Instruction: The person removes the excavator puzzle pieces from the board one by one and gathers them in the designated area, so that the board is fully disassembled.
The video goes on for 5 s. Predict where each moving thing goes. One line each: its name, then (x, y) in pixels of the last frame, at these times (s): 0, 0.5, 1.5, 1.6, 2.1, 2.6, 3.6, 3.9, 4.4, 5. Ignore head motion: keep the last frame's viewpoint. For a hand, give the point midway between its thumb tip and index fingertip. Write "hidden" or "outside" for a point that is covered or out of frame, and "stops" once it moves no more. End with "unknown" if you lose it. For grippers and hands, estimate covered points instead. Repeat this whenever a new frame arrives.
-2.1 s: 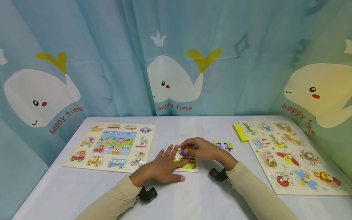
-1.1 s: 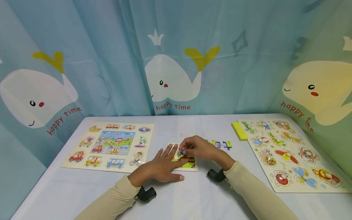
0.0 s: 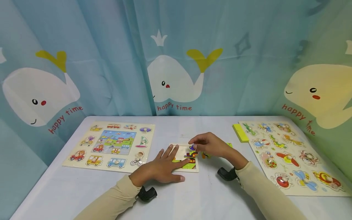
purple excavator center puzzle piece: (193, 148) (208, 150) (218, 155) (217, 155) (216, 155) (217, 156) hidden hidden hidden hidden
right hand: (198, 146) (216, 148) (225, 150) (224, 151) (224, 151) (224, 151) (209, 152) (203, 155) (201, 158) (199, 156)

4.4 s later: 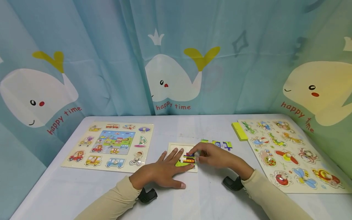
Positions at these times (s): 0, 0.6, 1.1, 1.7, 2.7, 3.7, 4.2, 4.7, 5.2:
purple and red striped puzzle piece: (190, 156) (190, 156) (190, 156) (196, 152) (227, 155) stops
right hand: (200, 157) (198, 155) (197, 156) (204, 149) (234, 151) (232, 150) (218, 148) (201, 150) (187, 154)

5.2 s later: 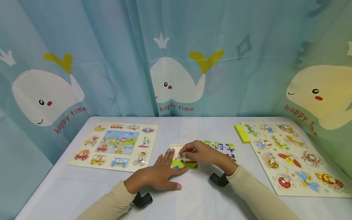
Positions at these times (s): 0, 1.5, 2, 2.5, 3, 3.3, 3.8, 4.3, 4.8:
green and blue corner puzzle piece: (176, 164) (176, 162) (178, 159) (186, 161) (202, 161) (209, 164) (209, 166) stops
right hand: (190, 155) (184, 155) (186, 153) (193, 154) (208, 156) (215, 158) (215, 162) (217, 160) (214, 156)

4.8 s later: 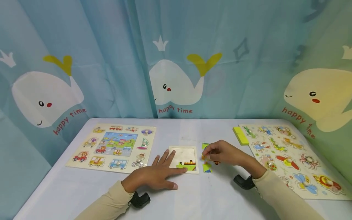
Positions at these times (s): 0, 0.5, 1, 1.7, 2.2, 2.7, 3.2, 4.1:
lime green edge puzzle piece: (183, 166) (183, 166) (183, 166) (183, 166) (183, 166) (187, 163) (199, 163) (219, 170)
right hand: (213, 157) (203, 159) (193, 161) (191, 162) (190, 163) (194, 159) (206, 160) (224, 165)

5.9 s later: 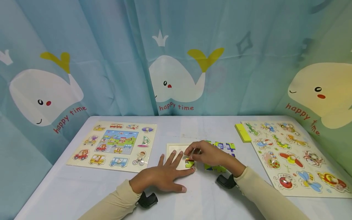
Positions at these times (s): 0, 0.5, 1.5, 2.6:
green and orange corner puzzle piece: (190, 163) (189, 163) (204, 159) (229, 165)
right hand: (195, 157) (194, 161) (210, 155) (234, 160)

